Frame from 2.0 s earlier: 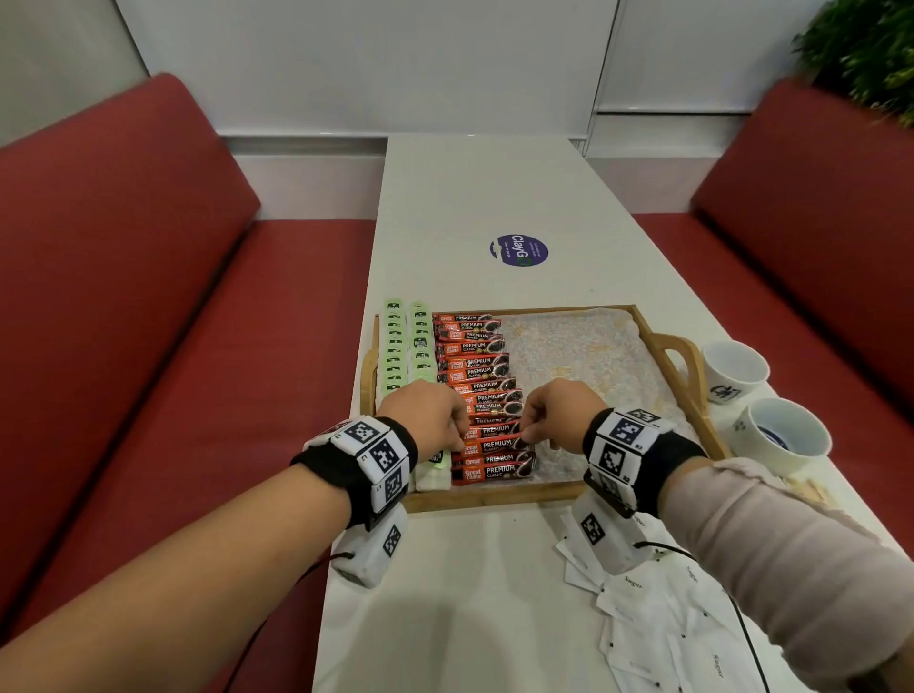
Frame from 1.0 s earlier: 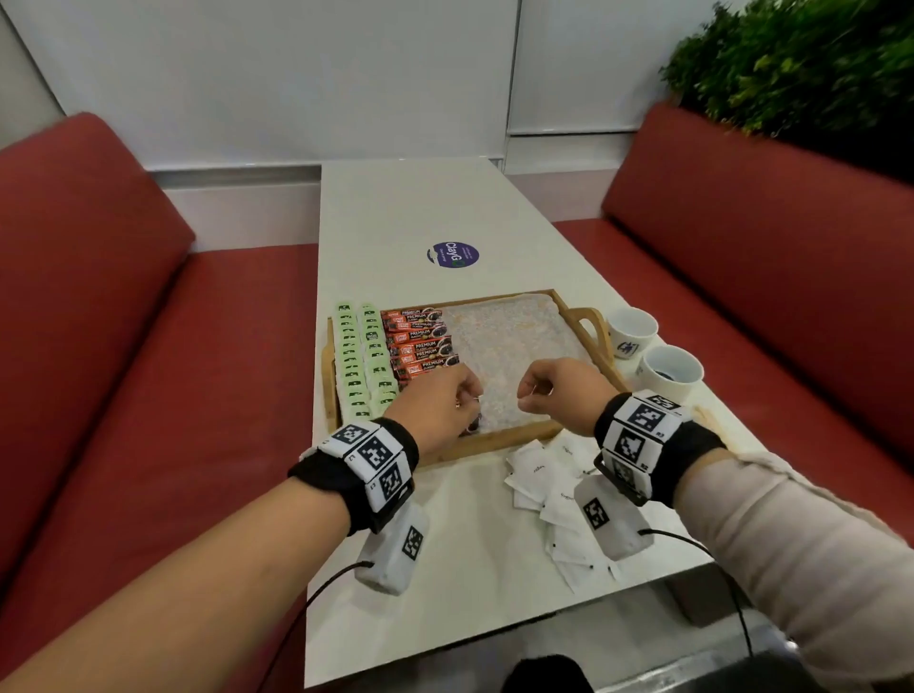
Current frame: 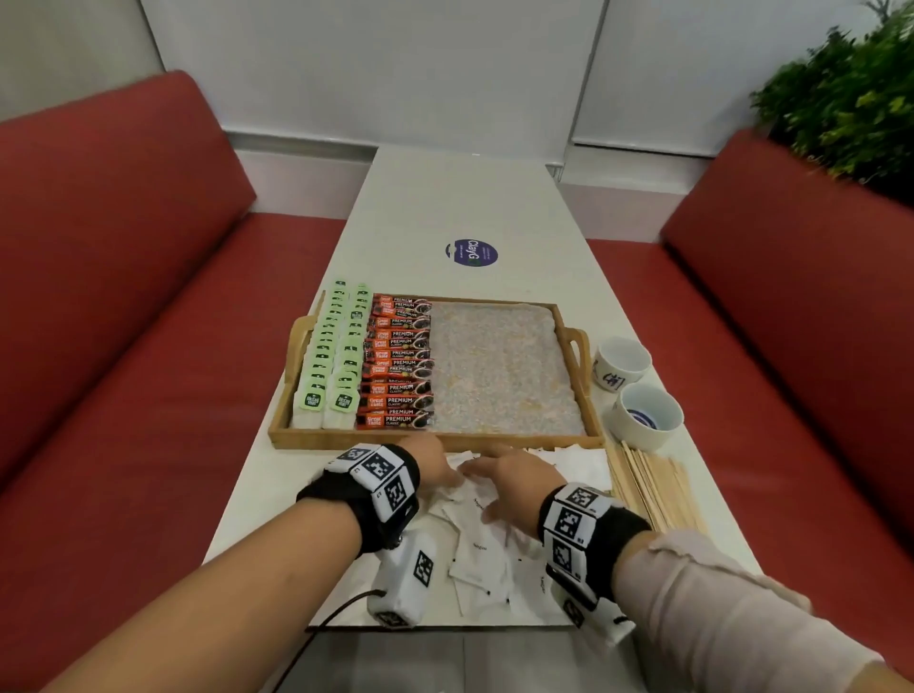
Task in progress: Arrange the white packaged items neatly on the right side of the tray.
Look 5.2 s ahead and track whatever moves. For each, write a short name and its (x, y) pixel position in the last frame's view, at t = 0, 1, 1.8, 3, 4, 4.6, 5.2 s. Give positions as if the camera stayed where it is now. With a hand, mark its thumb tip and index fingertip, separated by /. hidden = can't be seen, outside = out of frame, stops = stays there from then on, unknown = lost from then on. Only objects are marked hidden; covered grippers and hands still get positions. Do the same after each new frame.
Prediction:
bunch of white sugar packets: (468, 503) (465, 498) (445, 473) (384, 415) (333, 474) (315, 399) (292, 340)
left hand: (461, 474)/(437, 480) (463, 494)/(448, 490) (450, 483)/(429, 470) (381, 420)/(366, 388) (344, 490)/(340, 456) (353, 406)/(370, 388) (328, 336)/(352, 338)
right hand: (484, 512)/(457, 463) (460, 504)/(453, 453) (537, 629)/(484, 555) (413, 467)/(435, 421) (363, 500)/(357, 454) (348, 416)/(346, 386) (314, 378)/(354, 345)

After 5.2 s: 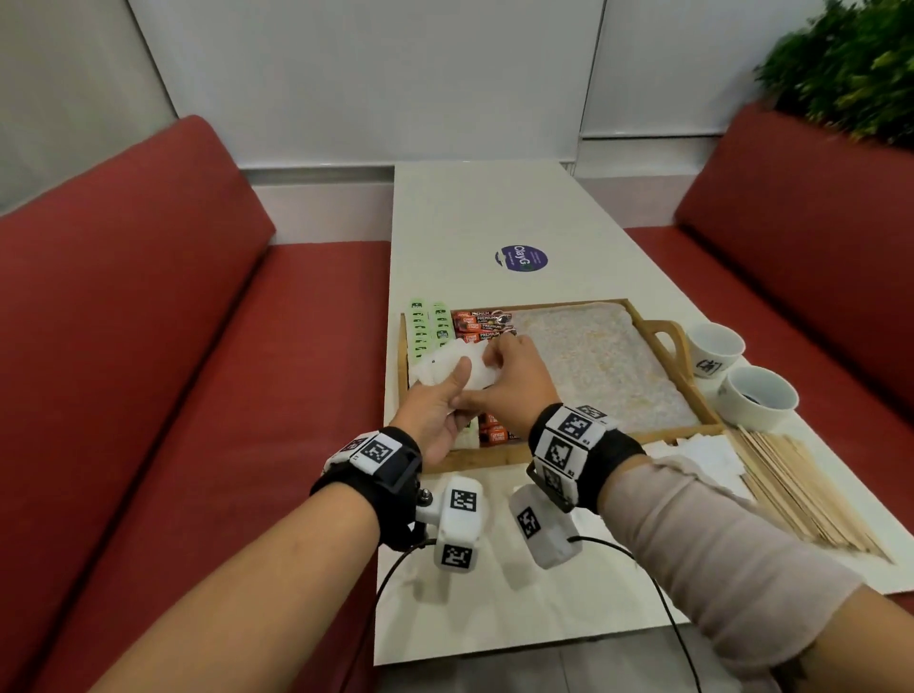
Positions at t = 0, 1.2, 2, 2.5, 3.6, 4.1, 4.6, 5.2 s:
bunch of white sugar packets: (454, 366) (463, 307) (461, 291) (462, 291) (487, 286) (467, 288) stops
white sugar packet: hidden (536, 302) (517, 315) (519, 301) (519, 301) (519, 301) hidden hidden
white sugar packet: hidden hidden hidden hidden hidden (540, 304) (519, 318) (522, 312)
left hand: (467, 358)/(475, 357) (469, 293)/(470, 289) (467, 281)/(468, 277) (476, 281)/(469, 276) (485, 272)/(490, 274) (471, 282)/(466, 278) (469, 282)/(465, 277) (477, 287)/(470, 282)
right hand: (451, 400)/(486, 363) (545, 302)/(544, 291) (524, 310)/(529, 301) (500, 269)/(508, 274) (518, 296)/(523, 293) (554, 314)/(556, 308) (534, 327)/(534, 325) (508, 287)/(515, 295)

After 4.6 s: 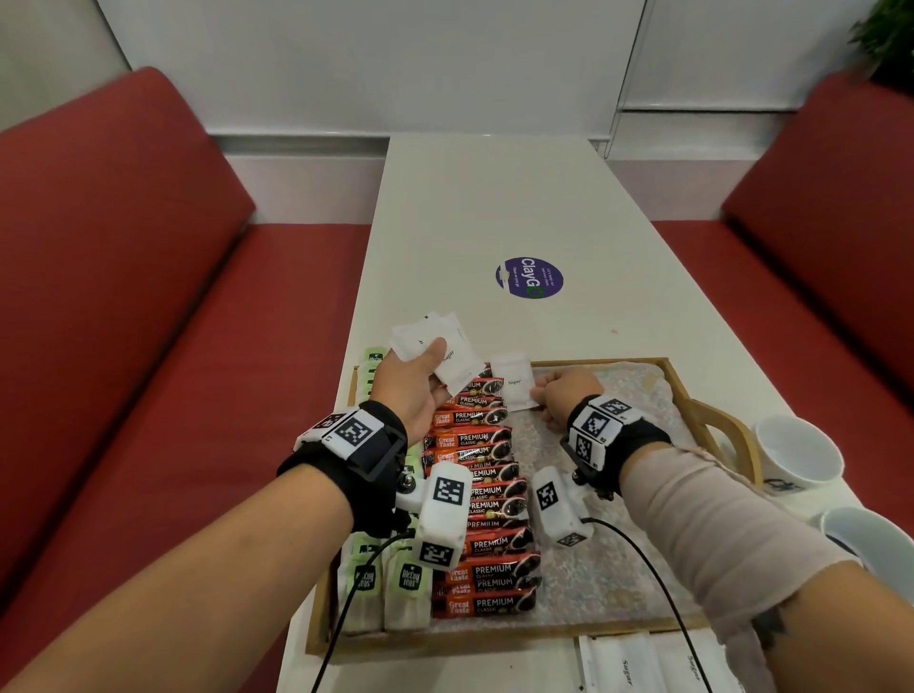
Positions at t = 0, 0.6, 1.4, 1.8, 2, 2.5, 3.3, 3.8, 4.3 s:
white sugar packet: hidden hidden (535, 381) (518, 393) (515, 393) (518, 398) (518, 398) hidden hidden
white sugar packet: hidden hidden hidden hidden hidden hidden (544, 369) (519, 398) (517, 400)
left hand: (442, 344)/(440, 329) (454, 351)/(447, 337) (455, 336)/(453, 336) (456, 338)/(453, 336) (456, 338)/(457, 340) (465, 356)/(461, 341) (454, 342)/(449, 344) (453, 348)/(450, 348) (460, 349)/(454, 347)
right hand: (535, 395)/(534, 396) (498, 353)/(508, 364) (551, 385)/(549, 389) (532, 398)/(532, 400) (538, 399)/(541, 404) (517, 337)/(517, 330) (556, 381)/(565, 378) (532, 412)/(539, 406) (529, 397)/(541, 401)

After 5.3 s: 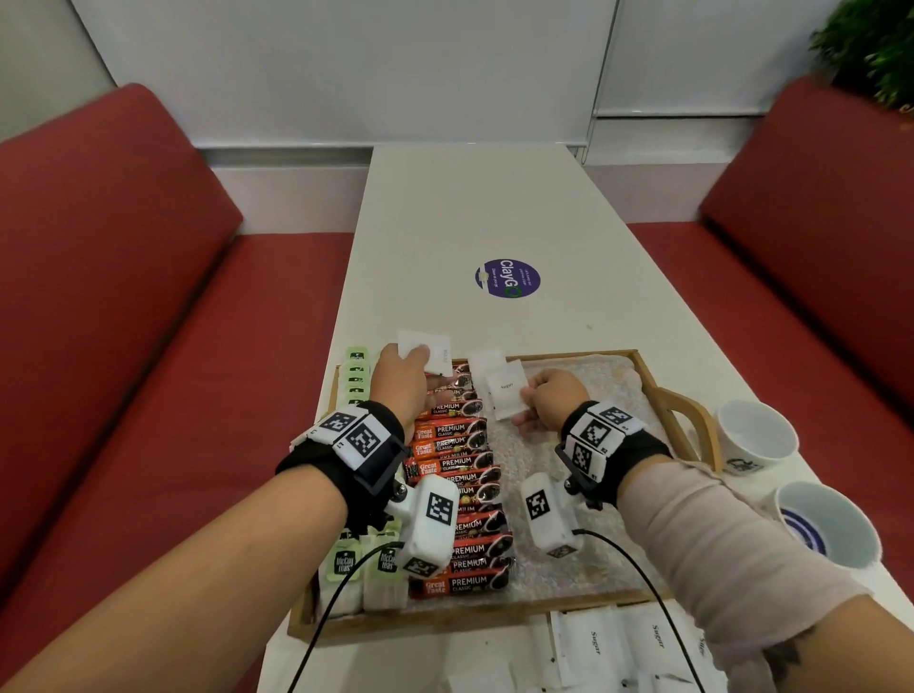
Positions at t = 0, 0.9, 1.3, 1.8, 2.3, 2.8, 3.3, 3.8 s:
white sugar packet: (508, 389) (502, 409) (502, 409) hidden hidden hidden hidden hidden
white sugar packet: hidden (467, 368) (500, 376) (503, 417) stops
left hand: (423, 349)/(412, 344) (464, 363)/(436, 351) (460, 348)/(445, 337) (444, 343)/(441, 337) (444, 375)/(446, 367) (483, 559)/(486, 549) outside/(471, 638) outside/(468, 651)
right hand: (526, 392)/(524, 391) (495, 342)/(493, 341) (515, 374)/(524, 384) (512, 413)/(522, 419) (516, 400)/(536, 405) (510, 594)/(521, 579) outside/(547, 669) outside/(528, 671)

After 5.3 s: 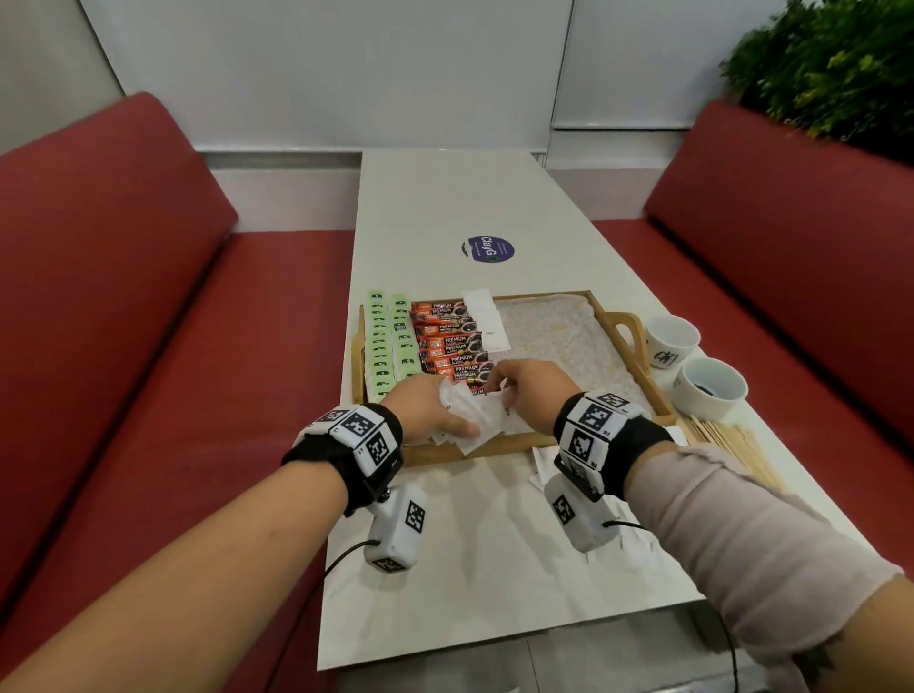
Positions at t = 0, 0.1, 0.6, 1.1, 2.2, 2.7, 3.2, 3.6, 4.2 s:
small bunch of white sugar packets: (476, 413) (475, 407) (464, 327) (446, 299) (446, 294) (462, 295) (446, 291) (473, 303) (456, 292)
white sugar packet: hidden hidden hidden (505, 302) (494, 344) (497, 336) stops
left hand: (480, 436)/(458, 415) (484, 429)/(462, 408) (479, 343)/(465, 327) (461, 299)/(443, 296) (452, 300)/(449, 285) (461, 300)/(455, 278) (459, 299)/(449, 279) (464, 293)/(466, 281) (467, 294)/(458, 273)
right hand: (511, 392)/(487, 391) (499, 391)/(483, 384) (491, 325)/(499, 322) (515, 300)/(514, 295) (499, 327)/(508, 317) (484, 301)/(479, 299) (507, 286)/(487, 281) (494, 291)/(484, 284) (499, 290)/(507, 290)

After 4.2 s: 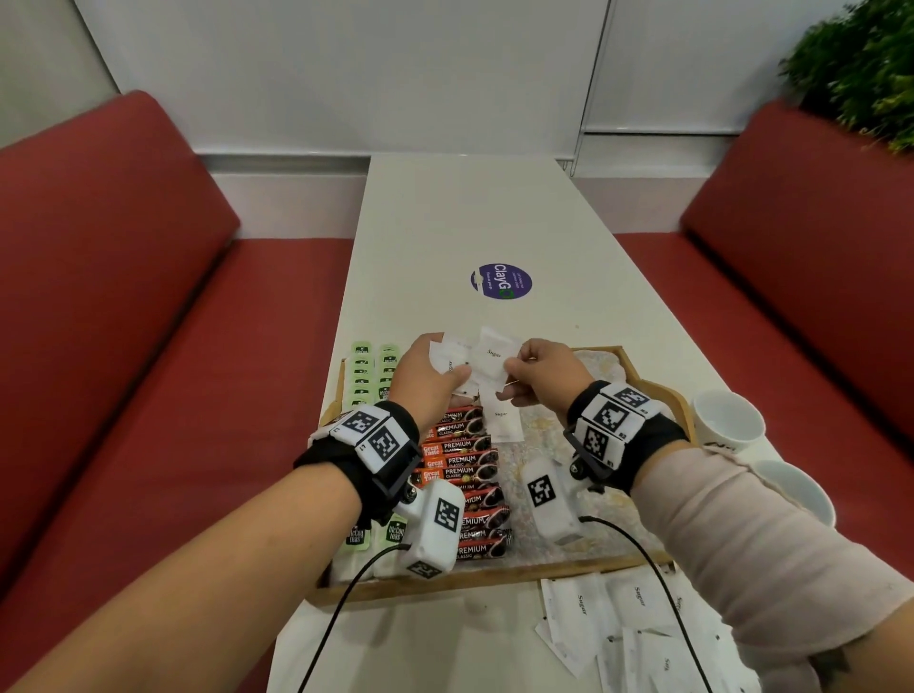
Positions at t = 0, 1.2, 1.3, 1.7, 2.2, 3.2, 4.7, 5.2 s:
white sugar packet: (494, 353) (506, 429) (506, 429) (505, 431) (505, 431) hidden hidden hidden
white sugar packet: hidden hidden hidden hidden (509, 395) (511, 444) (507, 443) hidden
white sugar packet: hidden hidden hidden hidden hidden (462, 373) (511, 387) (524, 441)
left hand: (466, 368)/(456, 339) (447, 363)/(439, 340) (444, 363)/(440, 339) (467, 370)/(452, 345) (448, 348)/(451, 345) (452, 352)/(459, 356) (494, 371)/(495, 372) (480, 379)/(484, 361)
right hand: (508, 361)/(518, 366) (518, 416)/(520, 420) (515, 403)/(519, 405) (473, 373)/(484, 354) (527, 395)/(524, 402) (524, 439)/(529, 446) (510, 385)/(503, 379) (530, 437)/(541, 436)

